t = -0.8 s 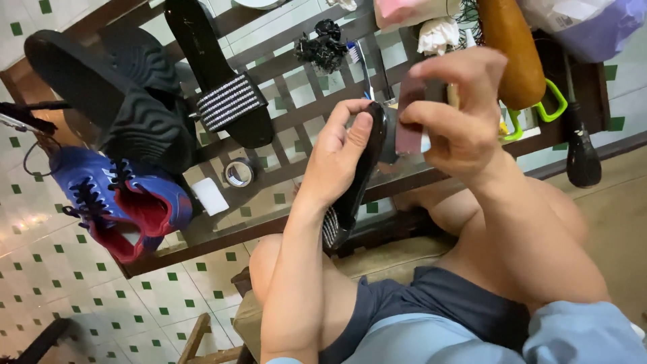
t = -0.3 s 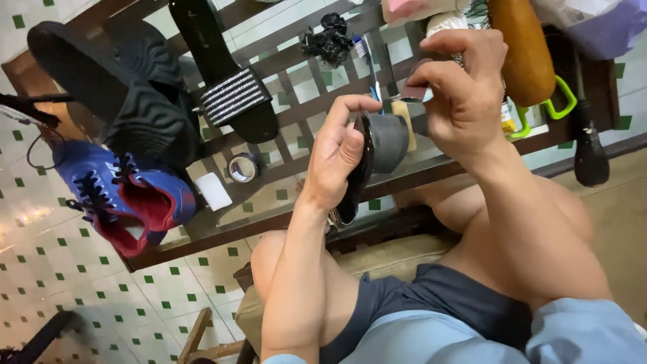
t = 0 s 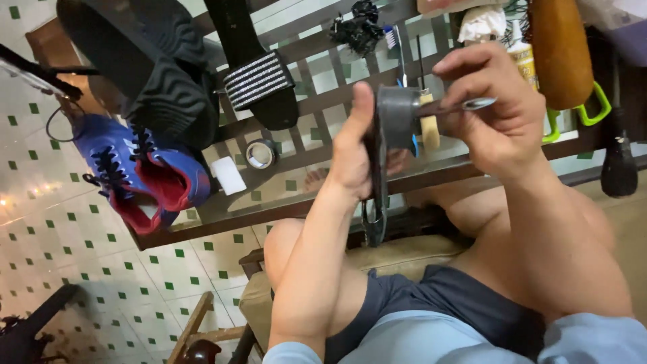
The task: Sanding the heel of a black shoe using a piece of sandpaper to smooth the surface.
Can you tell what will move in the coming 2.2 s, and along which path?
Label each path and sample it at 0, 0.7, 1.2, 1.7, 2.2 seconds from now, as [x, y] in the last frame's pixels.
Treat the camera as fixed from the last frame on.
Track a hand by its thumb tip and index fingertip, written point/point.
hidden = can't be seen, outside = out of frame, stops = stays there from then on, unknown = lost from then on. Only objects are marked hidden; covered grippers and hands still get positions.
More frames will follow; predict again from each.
black heeled sandal with sparkly strap: [382, 157] [385, 160] [388, 170] [391, 172] [386, 185]
folded reddish-brown sandpaper: [451, 105] [436, 92] [409, 115] [429, 98] [428, 87]
left hand: [348, 89]/[400, 130] [369, 97]/[401, 100] [346, 89]/[415, 116] [345, 92]/[413, 109] [334, 94]/[400, 109]
right hand: [443, 113]/[446, 108] [440, 106]/[436, 97] [428, 106]/[419, 100] [451, 100]/[432, 93] [440, 101]/[429, 89]

